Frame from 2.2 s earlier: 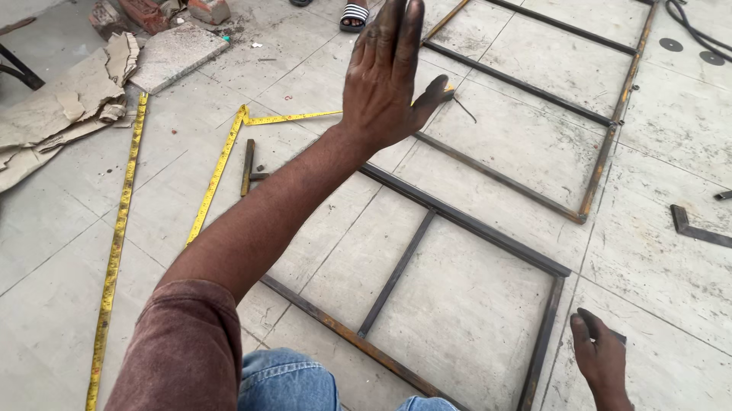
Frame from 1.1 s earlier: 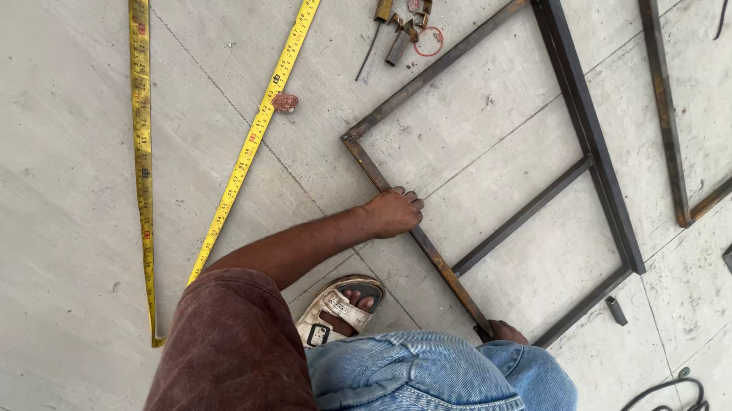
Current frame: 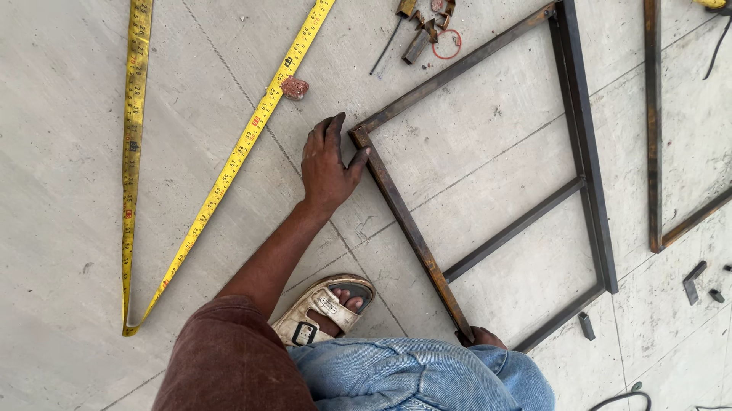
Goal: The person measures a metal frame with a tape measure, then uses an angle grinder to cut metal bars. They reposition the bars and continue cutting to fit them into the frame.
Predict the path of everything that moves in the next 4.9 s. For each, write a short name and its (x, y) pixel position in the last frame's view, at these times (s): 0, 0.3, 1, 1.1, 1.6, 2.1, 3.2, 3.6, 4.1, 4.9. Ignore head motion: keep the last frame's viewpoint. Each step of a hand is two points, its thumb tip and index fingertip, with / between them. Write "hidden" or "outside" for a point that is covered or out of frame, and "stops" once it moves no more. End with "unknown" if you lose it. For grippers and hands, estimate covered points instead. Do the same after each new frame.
long rusty square metal bar: (437, 277) (436, 276) (436, 278) (436, 278) (436, 279) (436, 277) (435, 277) (436, 278) (432, 279) (478, 316)
left hand: (370, 152)/(342, 117) (368, 150)/(347, 129) (367, 153)/(348, 131) (367, 154)/(348, 133) (366, 152)/(350, 133) (366, 152)/(348, 133) (366, 152)/(349, 131) (365, 153)/(348, 133) (359, 152)/(342, 133) (546, 259)/(572, 245)
right hand: (456, 335)/(464, 339) (458, 333)/(466, 333) (458, 335)/(465, 334) (456, 335)/(465, 333) (455, 334)/(465, 332) (456, 335)/(464, 332) (453, 343)/(461, 342) (453, 345)/(461, 343) (450, 337)/(461, 331) outside

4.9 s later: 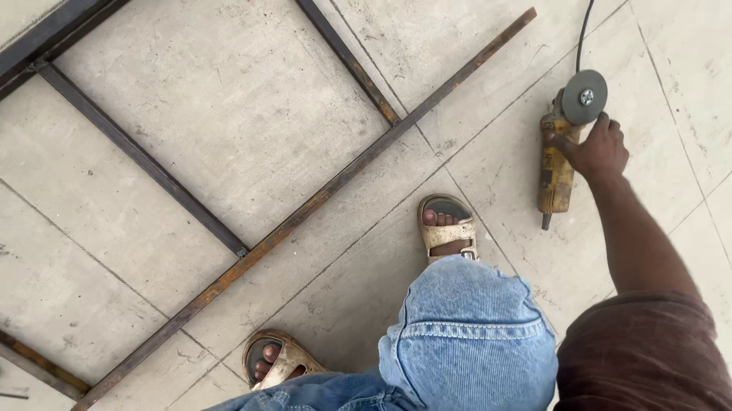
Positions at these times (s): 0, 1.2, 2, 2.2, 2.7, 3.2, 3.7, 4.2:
long rusty square metal bar: (261, 249) (287, 221) (305, 213) (316, 208) (340, 206) (340, 206) (301, 233) (263, 249)
yellow angle grinder: (562, 148) (546, 154) (543, 155) (545, 152) (566, 87) (522, 82) (517, 115) (463, 151)
left hand: (149, 186)/(104, 166) (362, 164)/(357, 161) (365, 164)/(358, 164) (379, 165)/(358, 154) (524, 194)/(495, 129) (500, 183)/(475, 156) (418, 171)/(388, 141) (350, 185)/(320, 176)
right hand: (547, 150)/(601, 129) (526, 139)/(561, 130) (524, 139)/(557, 130) (524, 146)/(562, 128) (557, 91)/(563, 70) (533, 87)/(500, 83) (506, 127)/(501, 109) (460, 177)/(461, 150)

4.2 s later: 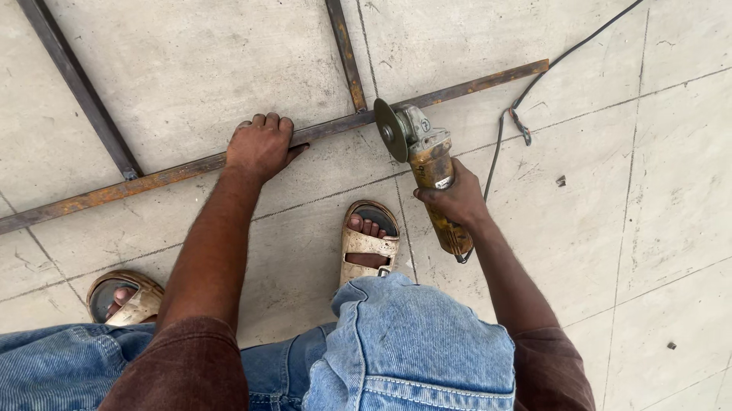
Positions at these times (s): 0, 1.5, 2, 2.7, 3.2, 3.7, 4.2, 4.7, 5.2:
long rusty square metal bar: (172, 175) (193, 163) (168, 160) (190, 160) (156, 185) (162, 186) (163, 185) (157, 174) (142, 88)
yellow angle grinder: (432, 171) (446, 106) outside outside (458, 182) (439, 182) (434, 174) (458, 168) (453, 91)
right hand: (417, 195)/(432, 169) (432, 121)/(437, 105) (406, 82)/(415, 69) (398, 42)/(417, 29) (438, 200)/(458, 178) (421, 202)/(439, 178) (417, 195)/(434, 174) (439, 190)/(456, 167) (431, 117)/(450, 98)

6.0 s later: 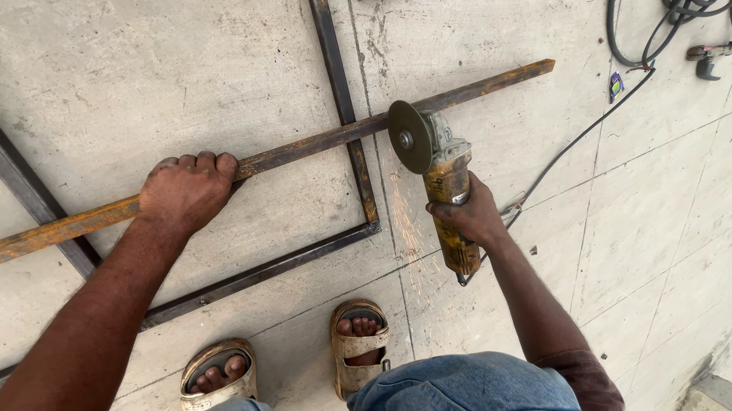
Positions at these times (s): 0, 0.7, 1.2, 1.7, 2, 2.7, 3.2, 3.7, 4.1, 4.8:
long rusty square metal bar: (132, 208) (124, 211) (120, 212) (118, 211) (119, 211) (121, 207) (123, 209) (122, 208) (121, 209) (112, 207)
left hand: (213, 184)/(212, 167) (216, 185)/(223, 162) (219, 187)/(225, 165) (217, 185)/(223, 165) (216, 183)/(222, 164) (219, 182)/(223, 162) (220, 186)/(224, 165) (220, 186)/(229, 160) (218, 188)/(229, 161) (218, 178)/(224, 154)

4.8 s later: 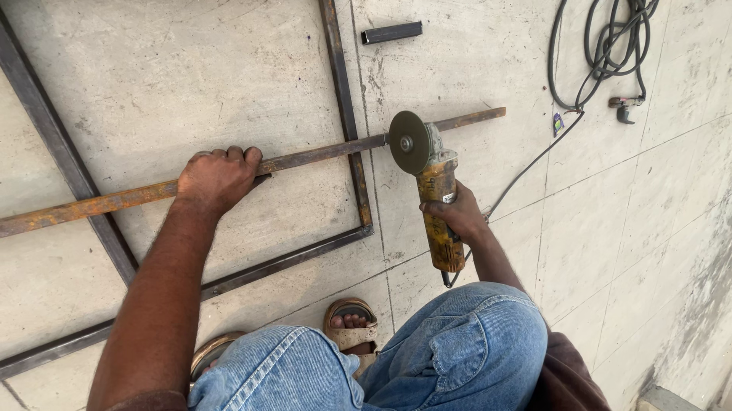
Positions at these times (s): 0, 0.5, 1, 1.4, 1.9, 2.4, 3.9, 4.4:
long rusty square metal bar: (157, 192) (162, 177) (161, 174) (160, 175) (153, 175) (173, 194) (133, 207) (133, 207)
yellow angle grinder: (437, 192) (432, 189) (426, 182) (418, 196) (419, 193) (415, 183) (445, 219) (474, 231)
left hand: (237, 177)/(243, 157) (274, 174)/(241, 167) (271, 176)/(240, 164) (272, 174)/(240, 164) (273, 169)/(239, 143) (271, 174)/(239, 156) (408, 294)/(417, 273) (392, 276)/(403, 241)
right hand: (423, 208)/(430, 190) (419, 204)/(429, 185) (413, 199)/(422, 181) (405, 209)/(415, 191) (405, 208)/(419, 190) (409, 214)/(444, 178) (443, 214)/(430, 210) (478, 231)/(459, 221)

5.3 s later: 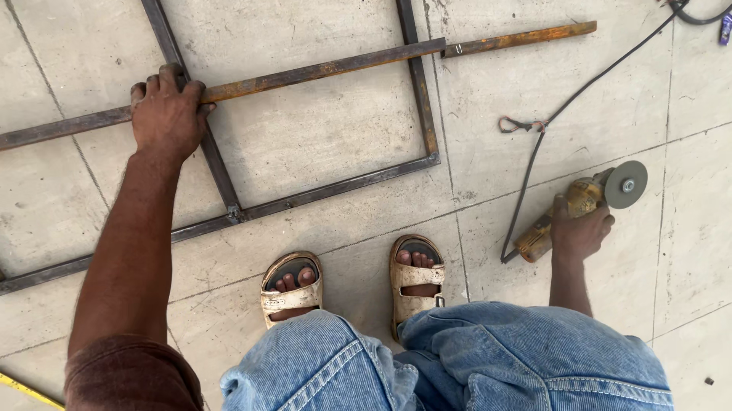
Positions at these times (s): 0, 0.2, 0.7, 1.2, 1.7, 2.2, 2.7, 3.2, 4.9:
long rusty square metal bar: (189, 99) (212, 169) (229, 215) (231, 218) (238, 211) (235, 212) (226, 223) (222, 222) (188, 100)
left hand: (217, 115)/(201, 98) (227, 179)/(222, 158) (228, 232)/(221, 211) (220, 228)/(219, 220) (220, 224)/(215, 222) (219, 225)/(215, 226) (202, 238)/(191, 225) (197, 234)/(185, 218) outside
right hand: (552, 201)/(595, 206) (458, 184)/(493, 152) (377, 191)/(376, 173) (382, 181)/(383, 165) (384, 176)/(387, 160) (379, 185)/(381, 168) (372, 189)/(376, 182) (377, 183)/(374, 175) unknown

